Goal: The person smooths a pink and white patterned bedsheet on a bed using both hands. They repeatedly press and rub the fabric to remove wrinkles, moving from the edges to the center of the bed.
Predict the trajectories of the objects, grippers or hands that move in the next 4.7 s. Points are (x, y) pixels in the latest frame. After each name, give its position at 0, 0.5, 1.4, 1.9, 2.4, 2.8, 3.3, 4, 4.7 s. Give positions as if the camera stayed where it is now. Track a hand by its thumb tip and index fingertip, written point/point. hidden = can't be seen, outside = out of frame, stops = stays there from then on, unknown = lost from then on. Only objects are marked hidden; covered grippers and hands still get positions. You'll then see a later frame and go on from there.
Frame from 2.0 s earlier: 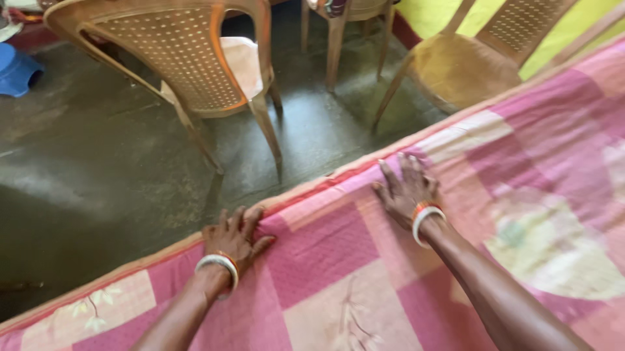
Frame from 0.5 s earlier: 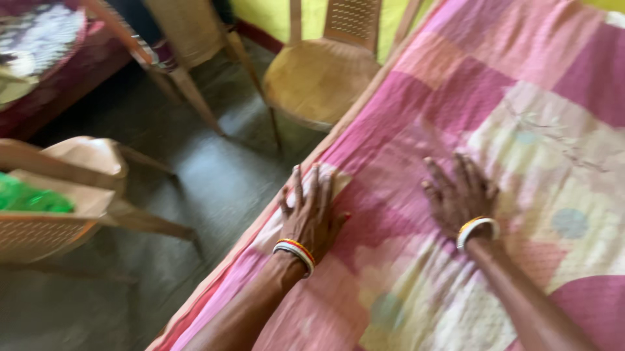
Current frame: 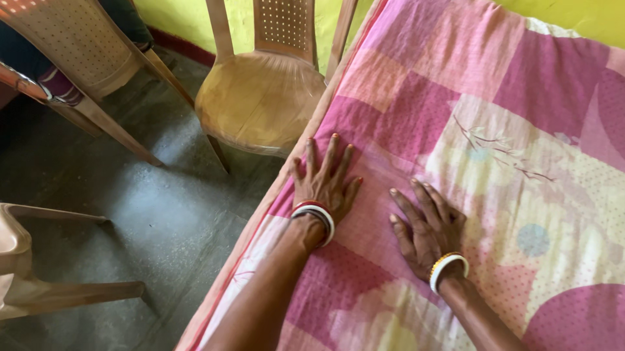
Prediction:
pink and white patterned bedsheet: (459, 185) (442, 148) (455, 107) (490, 154) (476, 113) (457, 93) (450, 89) (443, 80) (469, 83)
left hand: (359, 177)/(348, 144) (369, 129)/(356, 98) (344, 123)/(330, 93) (370, 161)/(362, 123) (365, 86)/(354, 51) (359, 86)/(349, 53) (362, 79)/(354, 45) (363, 83)/(355, 50) (404, 11)/outside
right hand: (394, 219)/(393, 191) (373, 182)/(377, 157) (458, 144)/(469, 121) (451, 163)/(465, 140) (451, 152)/(465, 128) (440, 165)/(454, 143) (378, 97)/(392, 75) (416, 14)/outside (521, 49)/(543, 26)

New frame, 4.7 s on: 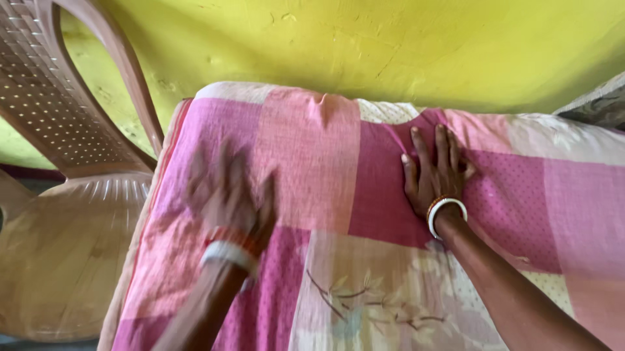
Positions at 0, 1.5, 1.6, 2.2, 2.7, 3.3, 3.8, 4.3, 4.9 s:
pink and white patterned bedsheet: (371, 224) (401, 225) (406, 229) (409, 268) (477, 292) (563, 340) outside outside (587, 321)
left hand: (268, 180)/(244, 158) (312, 147)/(290, 108) (351, 177)/(331, 136) (411, 228)/(392, 186) (400, 229)/(384, 187) (480, 321)/(480, 276) (468, 309)/(468, 267) (469, 319)/(457, 279) (549, 276)/(539, 239)
right hand: (408, 162)/(418, 133) (505, 165)/(526, 141) (511, 164)/(533, 140) (466, 232)/(495, 210) (594, 308)/(603, 276) (619, 332)/(623, 303) outside outside outside

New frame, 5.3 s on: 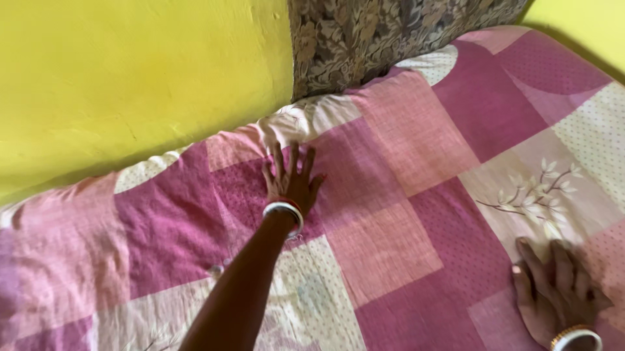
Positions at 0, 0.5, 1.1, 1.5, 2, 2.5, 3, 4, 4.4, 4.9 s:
pink and white patterned bedsheet: (366, 224) (344, 211) (357, 205) (417, 202) (447, 184) (458, 165) (459, 159) (498, 205) (525, 211) (571, 231)
left hand: (327, 176)/(313, 148) (287, 158)/(268, 129) (288, 163)/(270, 135) (282, 164)/(265, 137) (430, 137)/(416, 109) (419, 145)/(410, 112) (424, 142)/(413, 114) (484, 171)/(469, 139) (541, 211)/(526, 179) (540, 217)/(529, 184)
right hand: (516, 273)/(524, 244) (495, 246)/(513, 223) (369, 141)/(370, 120) (509, 175)/(521, 156) (497, 172)/(508, 155) (402, 107)/(397, 99) (505, 88)/(516, 70) (595, 184)/(609, 165) (593, 183)/(609, 164) outside

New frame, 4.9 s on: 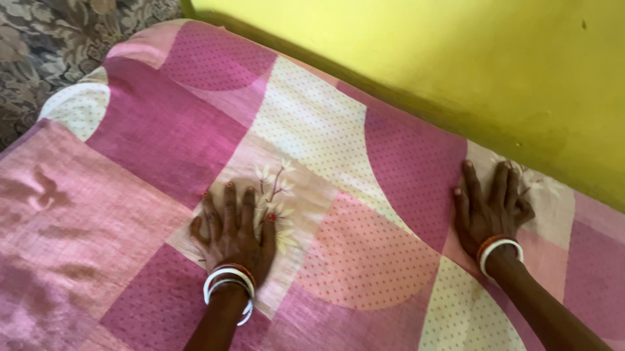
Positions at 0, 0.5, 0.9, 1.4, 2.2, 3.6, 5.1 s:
pink and white patterned bedsheet: (303, 214) (349, 236) (338, 246) (367, 251) (359, 267) (217, 297) outside
left hand: (270, 219)/(248, 188) (323, 241)/(298, 205) (355, 264)/(344, 227) (354, 262)/(346, 224) (482, 341)/(460, 288) outside/(77, 342) outside
right hand: (454, 191)/(463, 161) (461, 193)/(471, 164) (431, 205)/(445, 174) (534, 267)/(539, 235) (561, 284)/(565, 256) unknown

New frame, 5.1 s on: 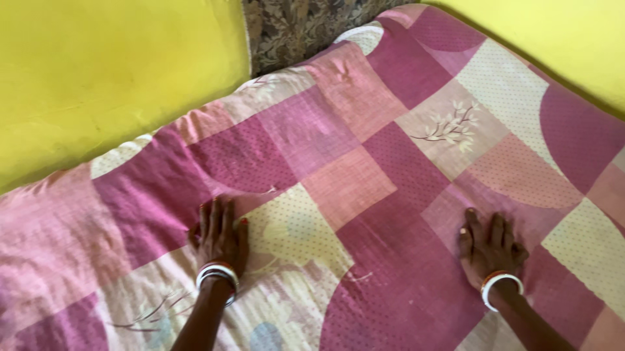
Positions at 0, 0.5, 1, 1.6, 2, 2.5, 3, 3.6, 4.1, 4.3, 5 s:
pink and white patterned bedsheet: (342, 210) (354, 222) (405, 225) (519, 284) (607, 346) outside outside outside outside outside outside
left hand: (243, 220)/(226, 197) (242, 218)/(228, 197) (245, 215)/(235, 194) (405, 205)/(388, 177) outside outside outside outside outside outside outside
right hand: (463, 234)/(473, 210) (317, 267)/(328, 240) (493, 296)/(503, 271) outside outside outside outside outside outside outside outside

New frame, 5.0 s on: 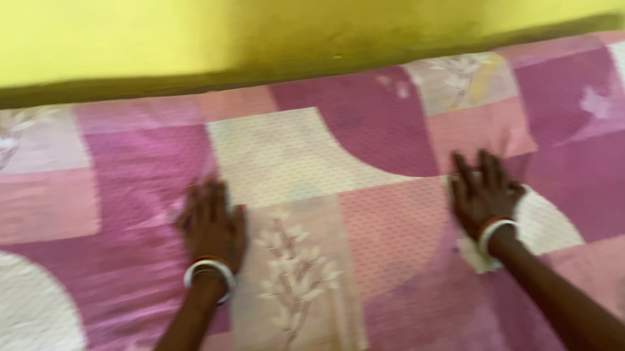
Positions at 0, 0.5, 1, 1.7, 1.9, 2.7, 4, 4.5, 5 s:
pink and white patterned bedsheet: (327, 214) (431, 202) (448, 172) (480, 196) (483, 195) (506, 223) (467, 255) (498, 294) (430, 299)
left hand: (241, 206)/(218, 178) (418, 155)/(399, 127) (413, 158)/(402, 128) (415, 158)/(400, 128) (514, 203)/(508, 166) (525, 212)/(523, 177) (445, 259)/(440, 222) (482, 336)/(478, 288) outside/(454, 313)
right hand: (453, 181)/(457, 153) (433, 175)/(439, 145) (435, 131)/(438, 107) (592, 161)/(606, 142) (591, 160)/(604, 141) outside (469, 303)/(477, 271) outside outside

